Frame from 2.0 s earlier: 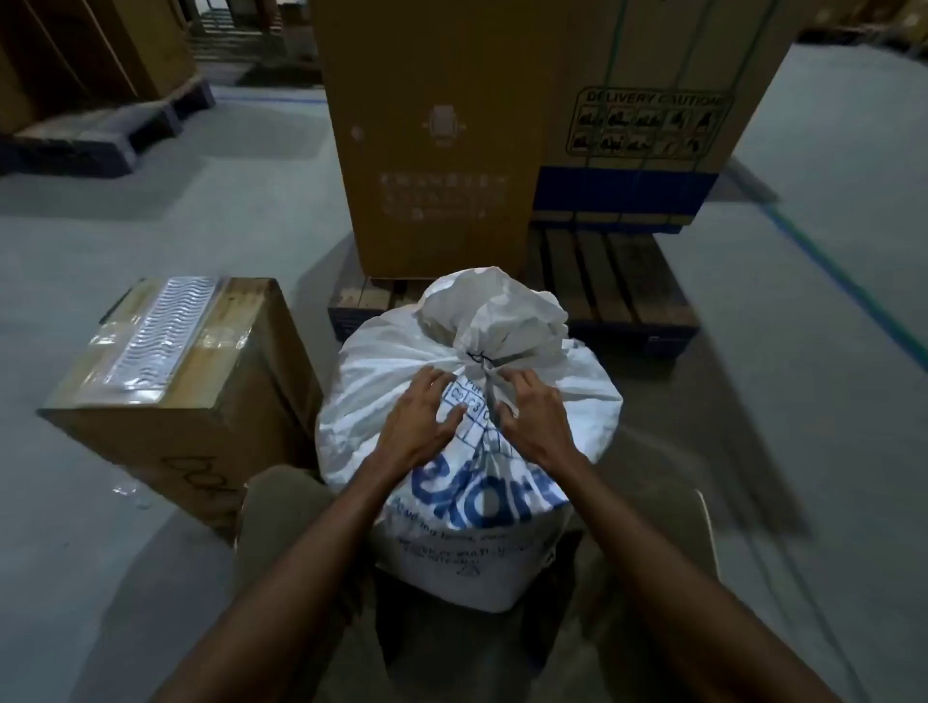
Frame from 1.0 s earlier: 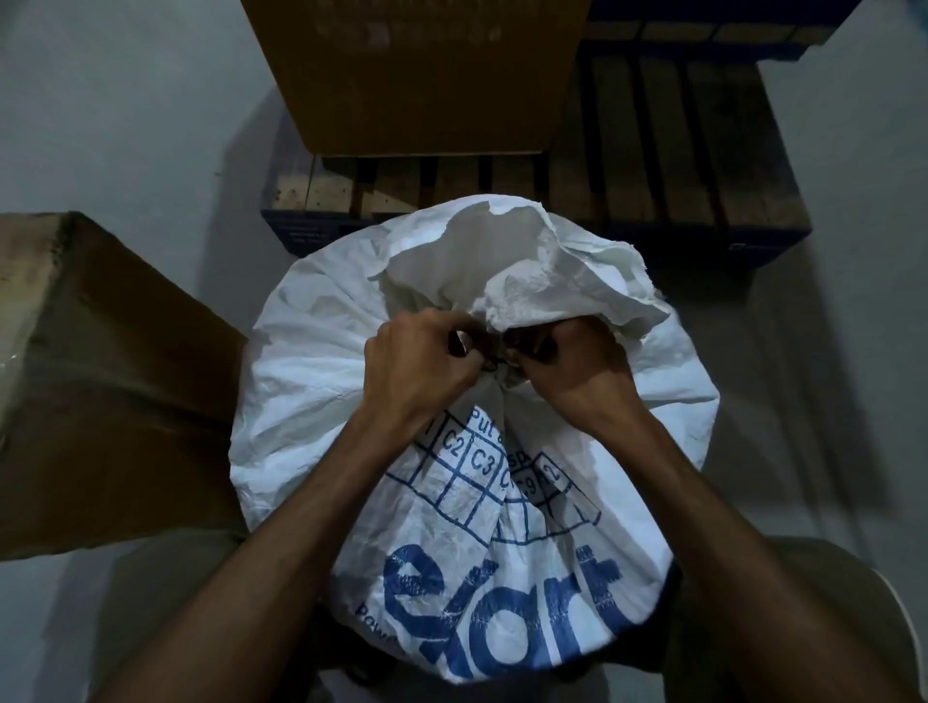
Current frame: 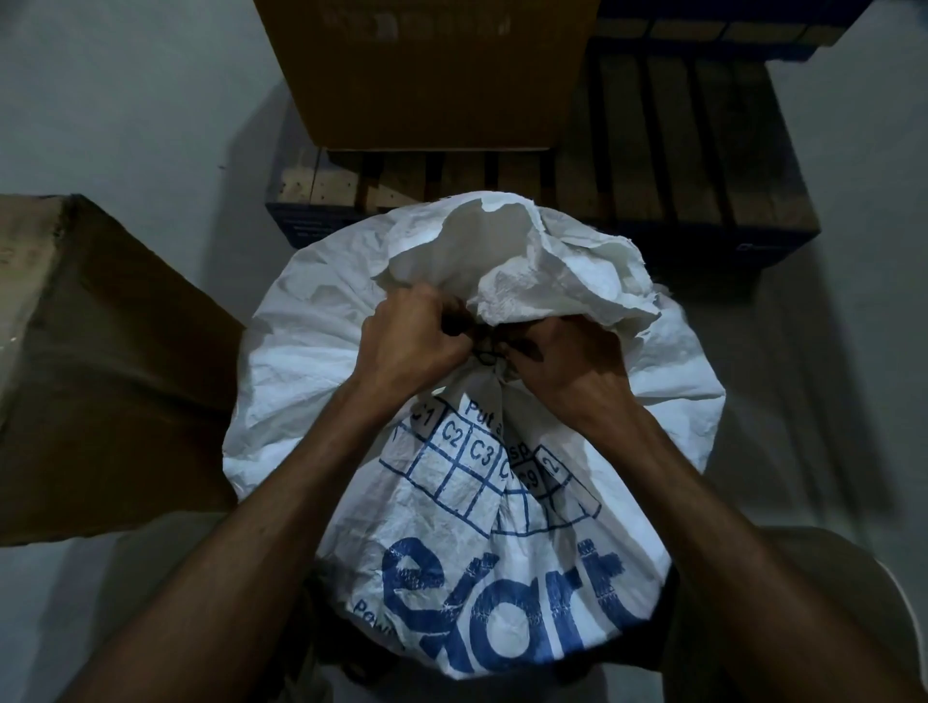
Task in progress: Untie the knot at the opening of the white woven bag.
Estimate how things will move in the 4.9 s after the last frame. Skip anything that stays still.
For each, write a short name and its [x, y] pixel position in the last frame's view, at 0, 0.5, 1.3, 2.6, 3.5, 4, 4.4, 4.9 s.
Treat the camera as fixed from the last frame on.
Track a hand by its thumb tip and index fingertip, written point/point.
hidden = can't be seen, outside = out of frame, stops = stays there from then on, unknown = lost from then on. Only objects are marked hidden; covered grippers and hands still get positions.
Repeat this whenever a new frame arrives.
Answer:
left hand: [466, 331]/[474, 317] [468, 349]/[485, 337] [473, 352]/[491, 335] [483, 353]/[485, 340] [472, 358]/[488, 344] [479, 354]/[495, 339] [488, 360]/[501, 333] [497, 351]/[503, 332]
right hand: [500, 333]/[503, 334] [498, 337]/[504, 337] [502, 343]/[494, 332] [506, 348]/[505, 343] [509, 347]/[499, 335] [510, 348]/[514, 335] [508, 345]/[513, 344] [533, 343]/[535, 348]

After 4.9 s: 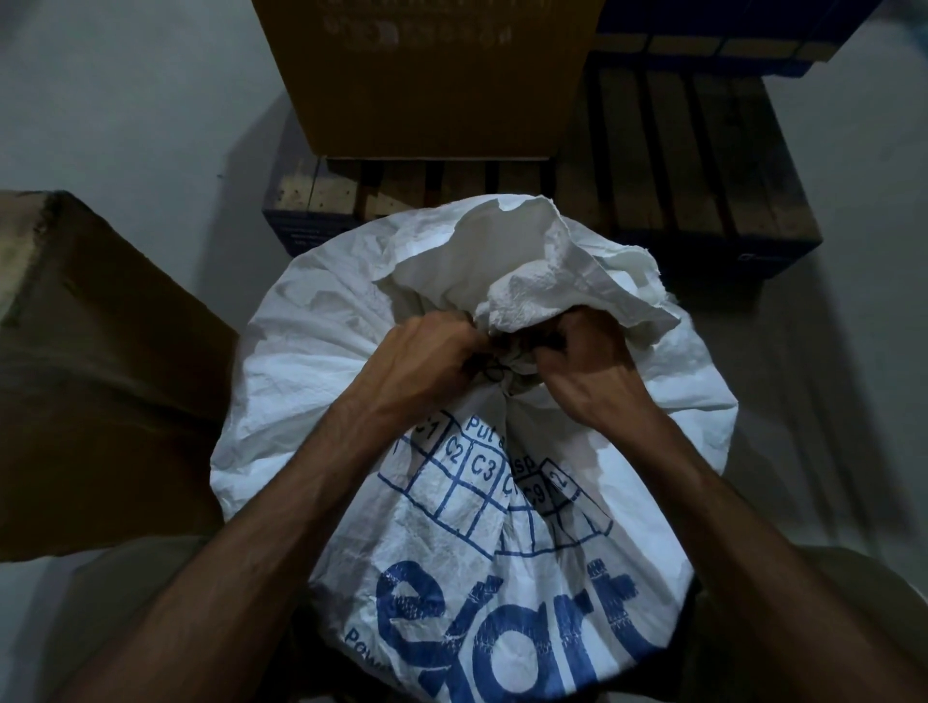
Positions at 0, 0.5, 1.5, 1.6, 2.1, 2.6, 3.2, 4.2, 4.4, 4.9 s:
white woven bag with blue print: [476, 442] [477, 442] [476, 432] [475, 436] [474, 437] [474, 437] [471, 429] stops
thin black tie cord: [494, 362] [499, 363] [467, 347] [468, 350] [479, 356] [474, 351] [463, 329] [476, 332] [474, 344] [489, 350]
left hand: [501, 356]/[507, 336] [505, 357]/[502, 339] [426, 329]/[419, 330] [433, 338]/[424, 341] [492, 370]/[471, 348] [468, 337]/[461, 352] [438, 312]/[440, 331] [454, 327]/[458, 321] [440, 314]/[450, 319] [454, 339]/[444, 318]
right hand: [539, 347]/[541, 353] [535, 342]/[536, 349] [483, 356]/[485, 340] [478, 355]/[485, 341] [485, 359]/[491, 351] [491, 357]/[492, 348] [480, 340]/[489, 327] [498, 345]/[487, 336] [502, 347]/[494, 337] [518, 351]/[517, 338]

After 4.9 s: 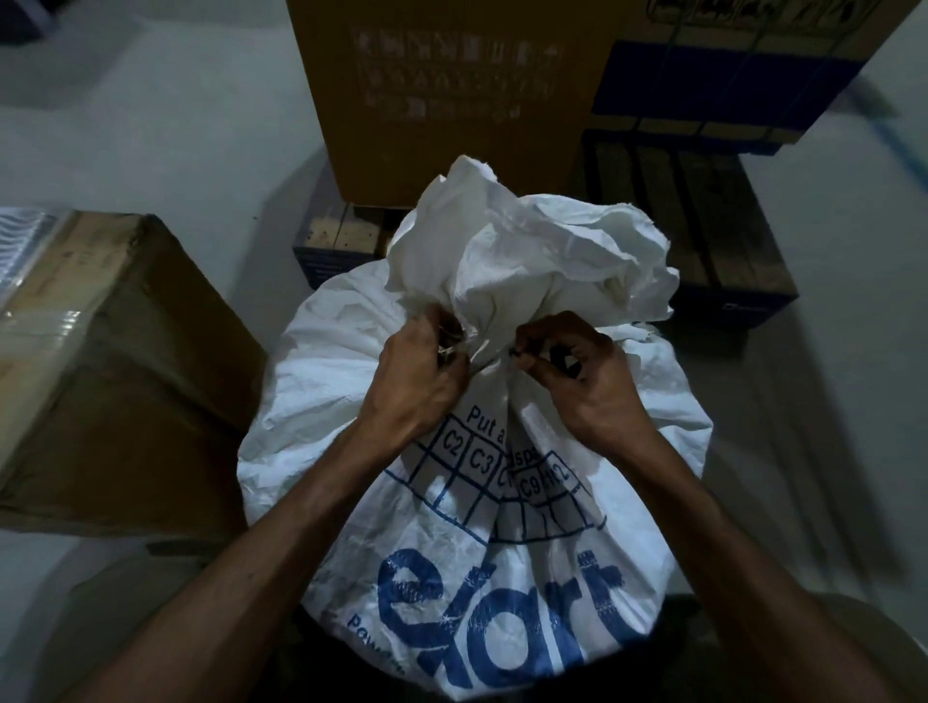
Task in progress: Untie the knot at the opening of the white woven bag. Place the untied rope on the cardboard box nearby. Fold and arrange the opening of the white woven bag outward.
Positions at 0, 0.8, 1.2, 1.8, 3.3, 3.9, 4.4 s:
white woven bag with blue print: [477, 435] [492, 459] [492, 459] [492, 459] [492, 459] [481, 455] [478, 437]
thin black tie cord: [496, 357] [560, 482] [490, 480] [124, 330] outside stops
left hand: [466, 347]/[458, 330] [530, 654]/[541, 640] outside outside [109, 431]/[122, 400] [484, 433]/[482, 406] [484, 385]/[483, 344]
right hand: [520, 357]/[521, 343] [623, 610]/[644, 624] outside/[499, 638] outside [172, 386]/[194, 371] [526, 432]/[525, 421] [520, 393]/[522, 351]

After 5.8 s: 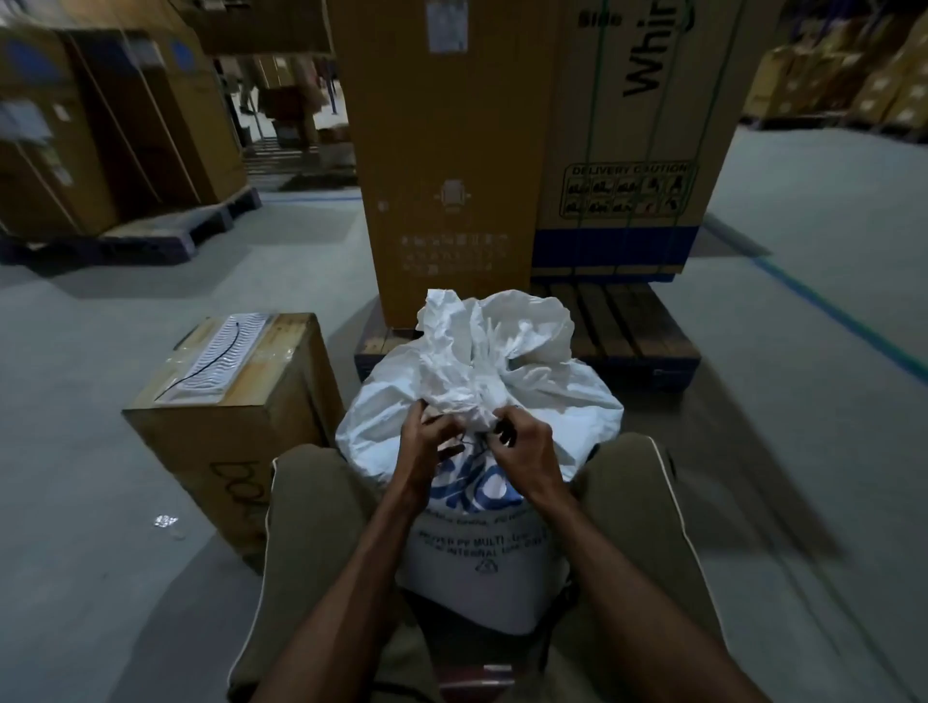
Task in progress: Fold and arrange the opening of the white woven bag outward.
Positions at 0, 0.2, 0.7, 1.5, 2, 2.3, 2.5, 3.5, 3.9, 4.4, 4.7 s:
white woven bag with blue print: [480, 446] [480, 436] [468, 408] [463, 407] [467, 411] [467, 418] [466, 417] [467, 407] [472, 410] [481, 419] [486, 410]
left hand: [464, 421]/[453, 398] [451, 397]/[416, 391] [392, 411]/[381, 358] [433, 428]/[441, 410] [432, 462]/[445, 431] [425, 457]/[441, 429] [427, 456]/[442, 433] [456, 417]/[456, 388] [455, 445]/[470, 407] [480, 434]/[478, 432] [488, 391]/[491, 384]
right hand: [487, 433]/[492, 424] [457, 468]/[470, 458] [484, 396]/[479, 387] [481, 433]/[487, 417] [481, 444]/[474, 439] [504, 448]/[484, 415] [500, 420]/[496, 418] [493, 412]/[482, 396] [505, 428]/[502, 412] [522, 438]/[525, 437] [529, 393]/[531, 388]

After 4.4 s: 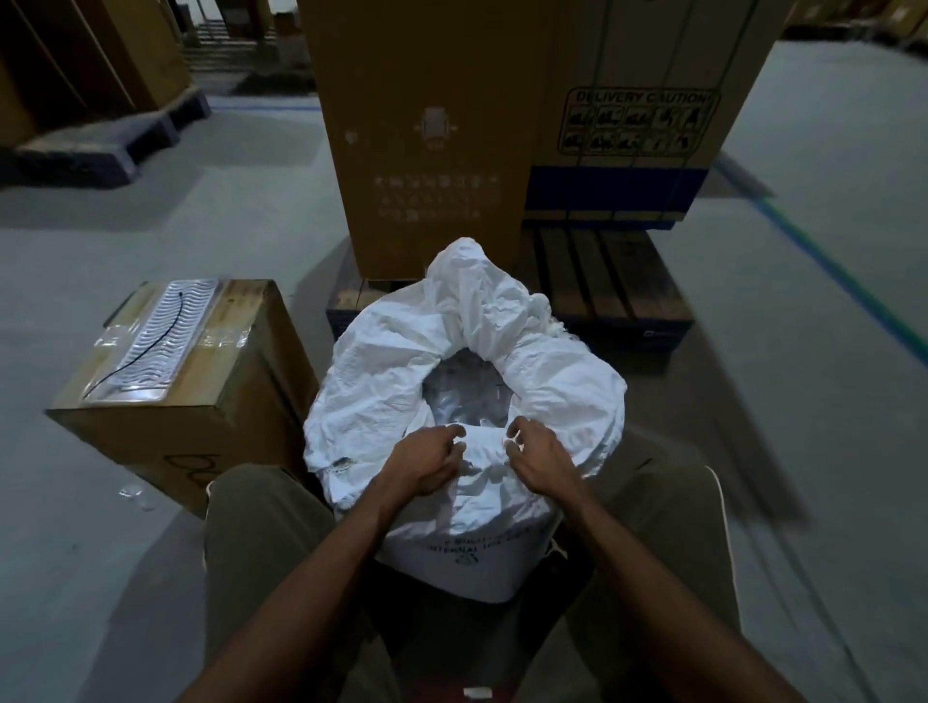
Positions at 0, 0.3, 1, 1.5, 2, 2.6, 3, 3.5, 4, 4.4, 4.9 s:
white woven bag with blue print: [465, 426] [469, 416] [468, 410] [468, 404] [484, 428] [478, 424] [470, 419] [470, 420] [457, 403] [462, 412] [464, 399]
left hand: [463, 442]/[461, 434] [474, 386]/[477, 376] [491, 319]/[479, 299] [456, 322]/[454, 312] [419, 336]/[429, 300] [446, 279]/[455, 266] [429, 277]/[448, 261] [417, 298]/[412, 280] [381, 219]/[382, 205] [417, 245]/[401, 226] [441, 233]/[440, 212]
right hand: [509, 445]/[513, 441] [519, 390]/[521, 383] [518, 369]/[526, 330] [500, 331]/[488, 268] [624, 312]/[607, 314] [504, 285]/[502, 279] [516, 274]/[495, 244] [527, 274]/[519, 263] [516, 289]/[531, 246] [488, 308]/[507, 273] [489, 220]/[487, 238]

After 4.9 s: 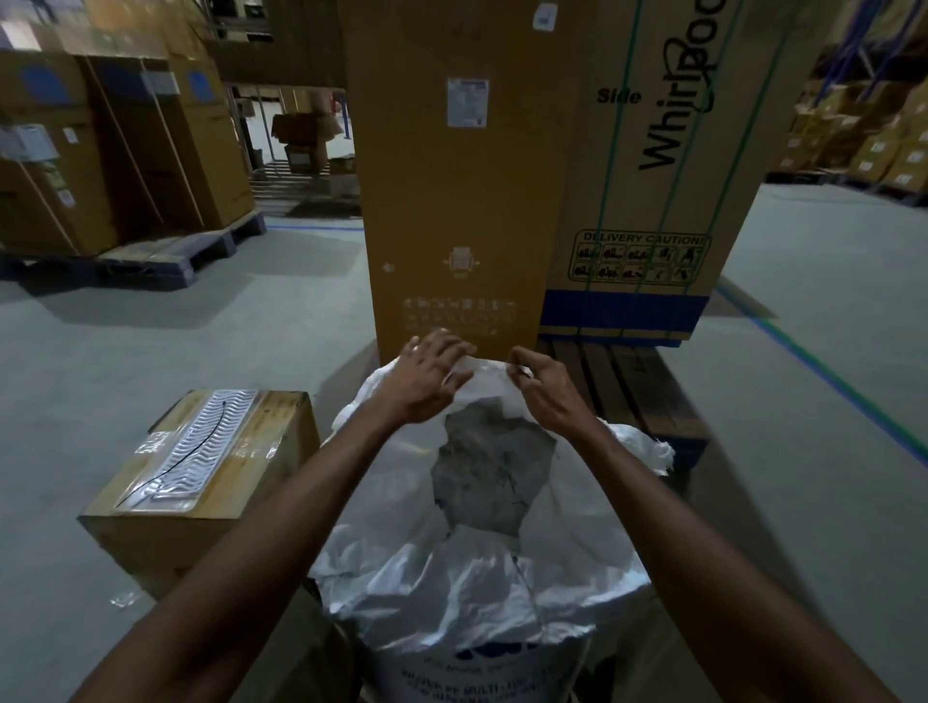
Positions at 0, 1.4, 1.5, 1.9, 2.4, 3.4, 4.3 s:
white woven bag with blue print: [483, 530] [483, 503] [483, 508] [486, 508] [488, 542] [479, 535] [491, 545]
left hand: [467, 370]/[467, 350] [474, 355]/[478, 373] [483, 362]/[478, 368] [492, 373]/[485, 357] [500, 380]/[500, 404] [528, 303]/[518, 322] [526, 368]/[529, 359]
right hand: [510, 363]/[508, 379] [481, 375]/[500, 363] [487, 390]/[504, 369] [519, 374]/[512, 383] [509, 400]/[524, 414] [533, 316]/[543, 317] [535, 344]/[545, 387]

